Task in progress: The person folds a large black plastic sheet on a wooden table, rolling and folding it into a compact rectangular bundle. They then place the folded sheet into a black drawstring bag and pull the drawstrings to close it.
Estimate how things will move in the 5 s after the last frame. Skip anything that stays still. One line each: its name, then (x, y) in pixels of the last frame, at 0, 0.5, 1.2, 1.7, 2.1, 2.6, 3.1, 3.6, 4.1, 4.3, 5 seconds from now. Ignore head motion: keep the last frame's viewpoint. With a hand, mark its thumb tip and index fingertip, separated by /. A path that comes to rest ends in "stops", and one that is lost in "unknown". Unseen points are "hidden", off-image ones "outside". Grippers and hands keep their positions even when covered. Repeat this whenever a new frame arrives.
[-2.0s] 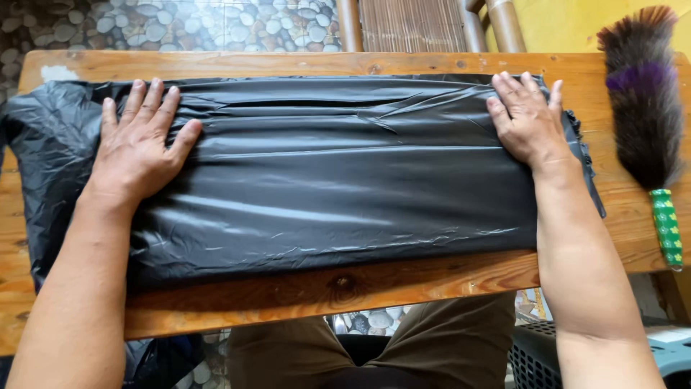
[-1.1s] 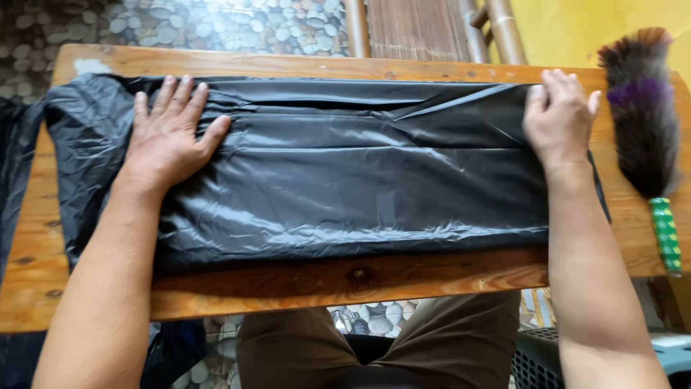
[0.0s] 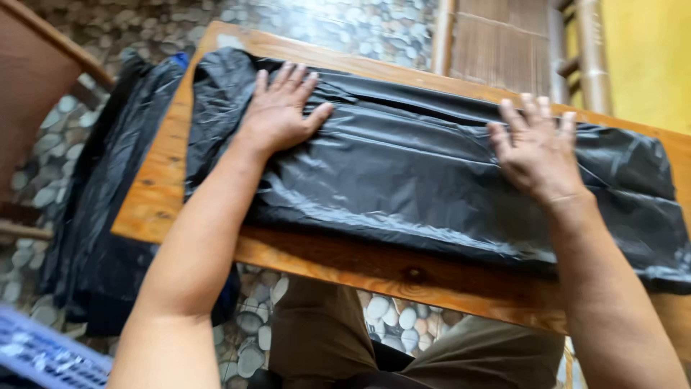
large black plastic sheet: (410, 171) (412, 167) (413, 169) (415, 167) (417, 166) (423, 174) (420, 204) (431, 218) (430, 205) (425, 201) (439, 197)
left hand: (330, 108)/(314, 75) (316, 99)/(303, 68) (364, 114)/(373, 88) (376, 133)/(383, 113) (375, 132)/(384, 113) (328, 158)/(336, 137) (300, 201)/(324, 191) (224, 162)/(310, 206) (288, 205)/(288, 200) (290, 173)/(294, 170) (288, 159)/(292, 145)
right hand: (491, 128)/(502, 103) (434, 130)/(448, 102) (430, 126)/(447, 101) (425, 194)/(434, 129) (457, 260)/(434, 205) (475, 248)/(438, 206) (504, 249)/(471, 238) (555, 242)/(545, 249) (545, 214)/(544, 228) (545, 210)/(540, 220) outside

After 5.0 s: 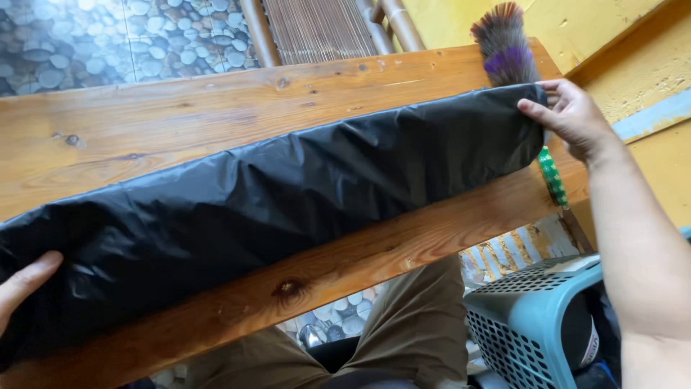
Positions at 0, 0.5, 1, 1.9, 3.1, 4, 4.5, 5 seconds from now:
large black plastic sheet: (275, 200) (271, 160) (266, 154) (265, 159) (278, 154) stops
left hand: (72, 248)/(77, 224) (24, 189)/(19, 165) (47, 182)/outside (191, 154)/(166, 120) (92, 167)/(60, 132) (89, 160)/(67, 130) (137, 162)/(124, 140) (191, 146)/(149, 120)
right hand: (523, 105)/(531, 88) (491, 84)/(504, 72) (459, 100)/(479, 88) (358, 128)/(367, 95) (411, 110)/(419, 89) (117, 182)/(110, 141) (122, 188)/(115, 145) (195, 163)/(200, 126)

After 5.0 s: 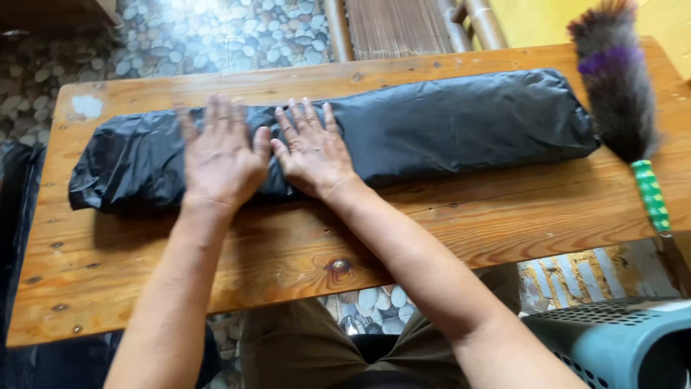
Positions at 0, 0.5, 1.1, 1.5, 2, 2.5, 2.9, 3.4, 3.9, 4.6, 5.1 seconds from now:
large black plastic sheet: (340, 140) (334, 139) (320, 143) (333, 139) (323, 143) (340, 135) (331, 135) (338, 133) (334, 137) stops
left hand: (269, 129)/(239, 104) (307, 137)/(274, 112) (340, 135)/(319, 108) (339, 137)/(320, 106) (338, 138)/(319, 107) (311, 138)/(288, 106) (212, 138)/(185, 109) (214, 137)/(192, 111) (216, 134)/(197, 113) (205, 134)/(198, 107) (196, 134)/(192, 109)
right hand: (271, 144)/(279, 112) (327, 131)/(335, 101) (434, 113)/(444, 89) (477, 107)/(487, 83) (501, 103)/(510, 78) (497, 104)/(508, 80) (499, 104)/(510, 81) (508, 103)/(515, 81) (271, 133)/(271, 100) (214, 150)/(210, 120) (201, 138)/(188, 110)

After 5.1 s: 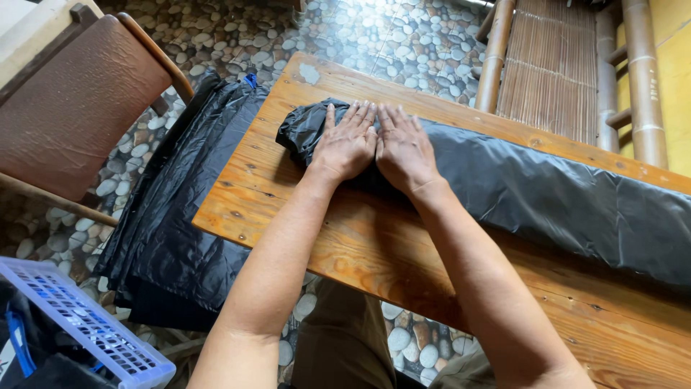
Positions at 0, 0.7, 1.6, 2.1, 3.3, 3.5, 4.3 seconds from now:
large black plastic sheet: (486, 182) (493, 190) (497, 194) (499, 193) (494, 191) stops
left hand: (373, 130)/(376, 108) (398, 127)/(391, 109) (400, 148)/(395, 123) stops
right hand: (377, 135)/(377, 108) (390, 143)/(391, 121) (579, 200)/(588, 180) outside outside outside outside

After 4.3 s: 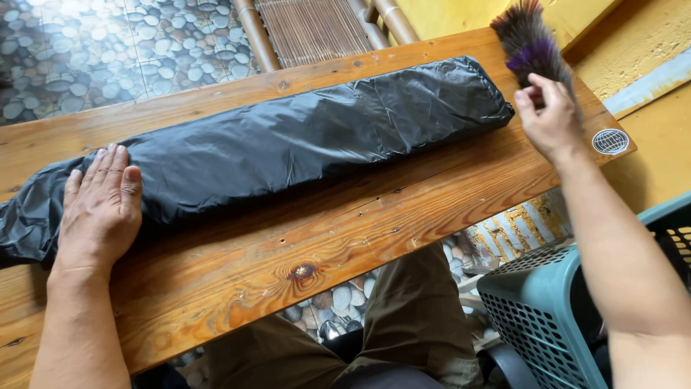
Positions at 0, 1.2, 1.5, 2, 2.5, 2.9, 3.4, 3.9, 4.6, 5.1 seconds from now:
large black plastic sheet: (272, 149) (280, 142) (280, 138) (285, 138) (288, 137) (289, 137) (305, 133) (317, 130) (318, 120) (319, 119)
left hand: (135, 171)/(122, 151) (41, 156)/(15, 131) (9, 220)/outside (47, 208)/(39, 221) (94, 192)/(54, 202) (110, 189)/(56, 185) (128, 187)/(99, 173) (138, 208)/(100, 142) (183, 215)/(146, 151) (192, 158)/(153, 136)
right hand: (519, 93)/(530, 79) (123, 183)/(116, 152) (122, 184)/(116, 152) (116, 181)/(112, 151) (116, 180)/(113, 150) (117, 178)/(113, 148) (122, 178)/(117, 147) (127, 136)/(122, 141) (157, 128)/(158, 111) (167, 109)/(167, 101)

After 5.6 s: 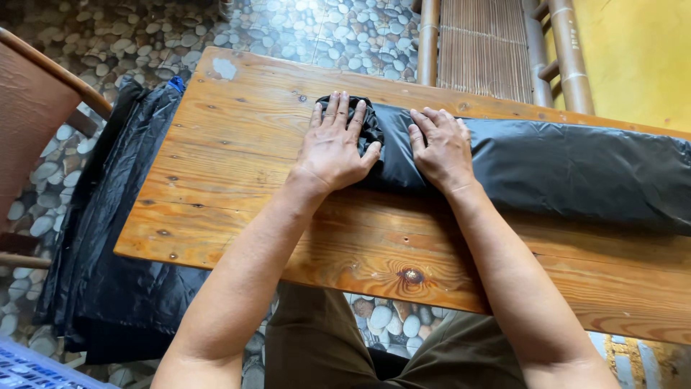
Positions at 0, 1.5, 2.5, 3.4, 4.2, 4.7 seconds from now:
large black plastic sheet: (497, 165) (501, 172) (522, 172) (543, 170) (531, 171) (525, 180)
left hand: (382, 147)/(361, 104) (343, 125)/(321, 101) (351, 146)/(328, 135) (381, 165)/(370, 114) (377, 180)/(391, 129) (396, 191)/(389, 140)
right hand: (410, 128)/(411, 114) (369, 143)/(365, 121) (386, 145)/(384, 119) (425, 122)/(421, 117) (425, 110)/(426, 106) (428, 133)/(435, 107)

